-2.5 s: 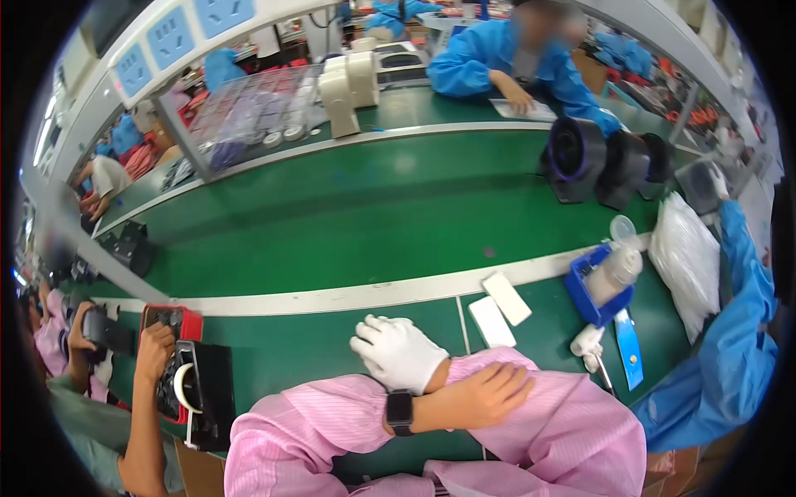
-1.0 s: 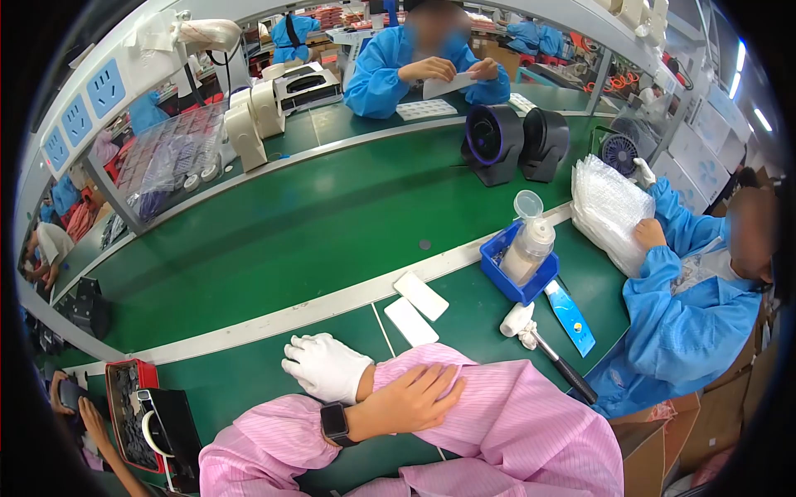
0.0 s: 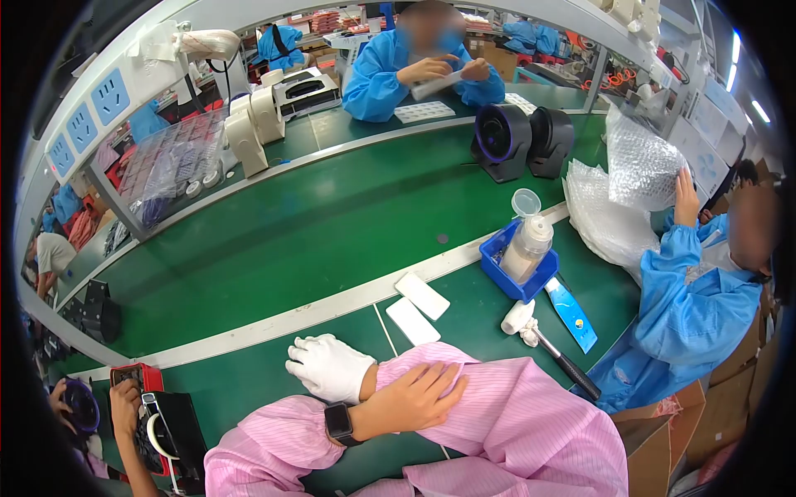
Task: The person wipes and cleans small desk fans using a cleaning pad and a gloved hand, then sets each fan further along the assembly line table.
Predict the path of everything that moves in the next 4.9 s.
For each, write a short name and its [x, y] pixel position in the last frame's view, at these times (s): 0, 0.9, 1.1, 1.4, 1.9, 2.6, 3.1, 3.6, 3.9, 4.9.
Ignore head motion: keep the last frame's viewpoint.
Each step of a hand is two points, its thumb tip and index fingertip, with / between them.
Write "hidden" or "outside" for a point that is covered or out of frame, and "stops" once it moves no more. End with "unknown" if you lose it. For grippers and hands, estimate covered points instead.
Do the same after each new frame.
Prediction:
dark gray desk fan with purple rim: [77, 408] [77, 408] [77, 408] [77, 408] [77, 408] [77, 408] [77, 408] [77, 408] [139, 293] [323, 433]
left hand: [446, 406]/[462, 378] [446, 406]/[463, 378] [446, 407]/[463, 377] [445, 407]/[463, 376] [445, 409]/[462, 378] [450, 405]/[465, 375] [517, 387]/[525, 374] [350, 334]/[340, 309] [147, 278]/[114, 293] [347, 454]/[284, 373]
right hand: [305, 376]/[301, 367] [305, 376]/[299, 367] [305, 376]/[299, 366] [306, 376]/[298, 366] [306, 377]/[298, 367] [304, 379]/[299, 368] [281, 334]/[276, 313] [278, 324]/[272, 299] [284, 352]/[280, 329] [322, 430]/[326, 406]

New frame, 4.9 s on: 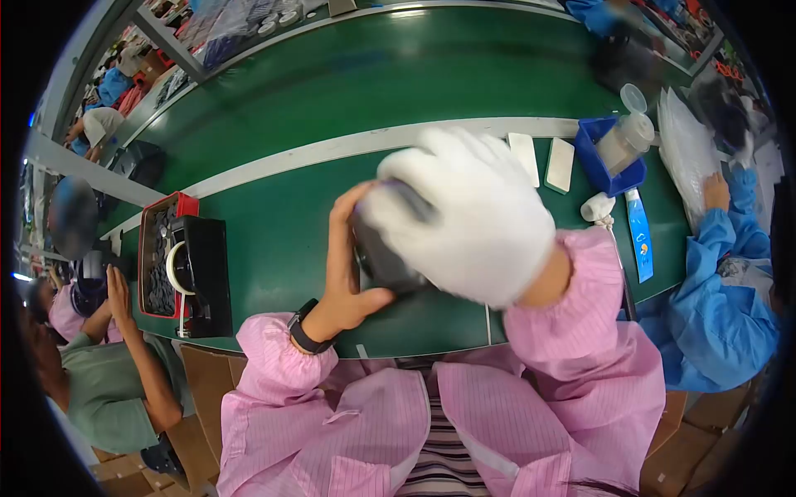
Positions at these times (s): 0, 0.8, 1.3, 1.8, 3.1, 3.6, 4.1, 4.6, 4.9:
dark gray desk fan with purple rim: [396, 239] [433, 188] outside [608, 19] stops
left hand: [403, 289]/[351, 179] [353, 212]/[355, 173] [346, 12]/[299, 1] [398, 82]/[374, 40] [478, 204]/[496, 175] [476, 204]/[496, 173] [476, 198]/[495, 168] [482, 203]/[492, 170] [481, 202]/[494, 167]
right hand: [390, 240]/[406, 207] [494, 171]/[467, 139] [407, 245]/[394, 215] [503, 43]/[524, 14] [406, 162]/[411, 166] [406, 159]/[409, 161] unknown

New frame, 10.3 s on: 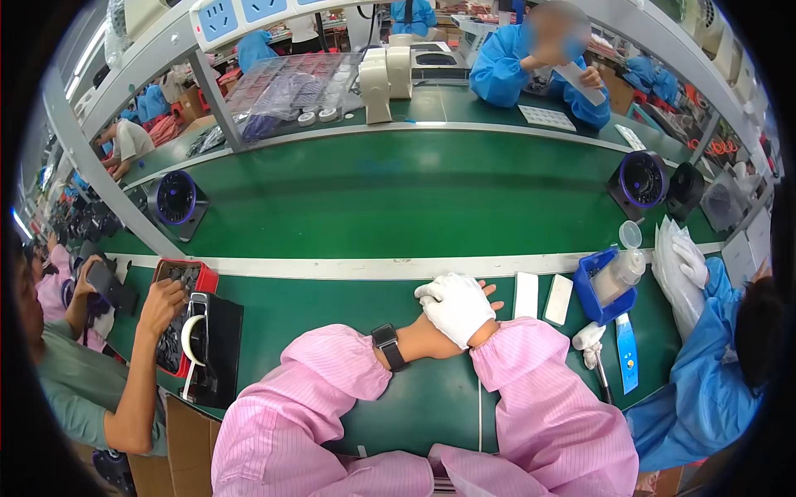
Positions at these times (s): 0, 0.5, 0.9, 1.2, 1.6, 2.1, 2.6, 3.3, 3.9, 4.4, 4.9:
right hand: [426, 301]/[422, 299] [431, 294]/[428, 285] [428, 298]/[425, 298] [430, 301]/[425, 297] [429, 298]/[423, 298] [429, 299]/[423, 298] [428, 301]/[423, 297] [429, 299]/[423, 298] [427, 303]/[423, 299] [427, 299]/[422, 297] [421, 292]/[417, 283]

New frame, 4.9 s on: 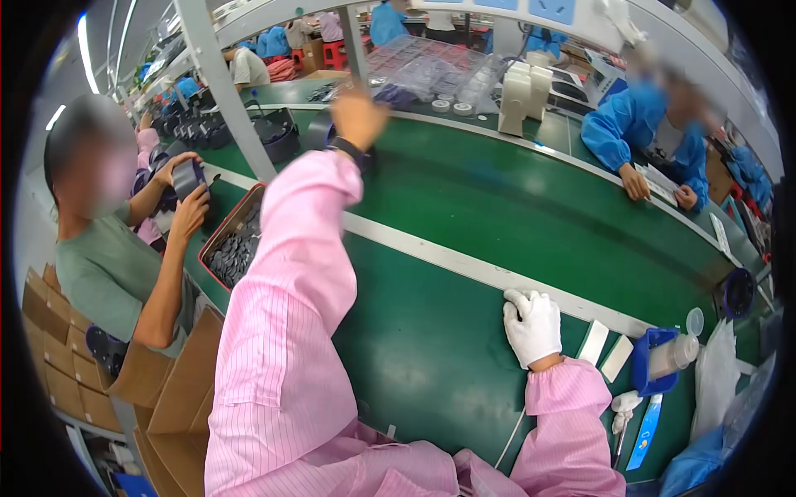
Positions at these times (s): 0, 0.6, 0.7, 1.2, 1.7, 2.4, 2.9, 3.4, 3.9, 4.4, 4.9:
dark gray desk fan with purple rim: [328, 134] [517, 275] [547, 369] [505, 370] [521, 358] [594, 368] [584, 172] [576, 181] [582, 187] [652, 190] [652, 190]
left hand: [385, 108]/[365, 95] [459, 250]/[453, 183] [485, 339]/[486, 249] [449, 337]/[462, 288] [455, 382]/[464, 308] [488, 302]/[516, 308] [573, 196]/[539, 166] [576, 212]/[548, 184] [566, 239]/[550, 195] [555, 436]/[578, 424] [556, 436]/[587, 422]
right hand: [512, 305]/[511, 296] [553, 295]/[554, 279] [555, 317]/[552, 298] [479, 391]/[514, 373] [473, 401]/[498, 370] [597, 338]/[592, 302] [421, 389]/[425, 360] [372, 379]/[367, 362] [376, 365]/[371, 350] [491, 311]/[486, 301] [504, 312]/[502, 299]

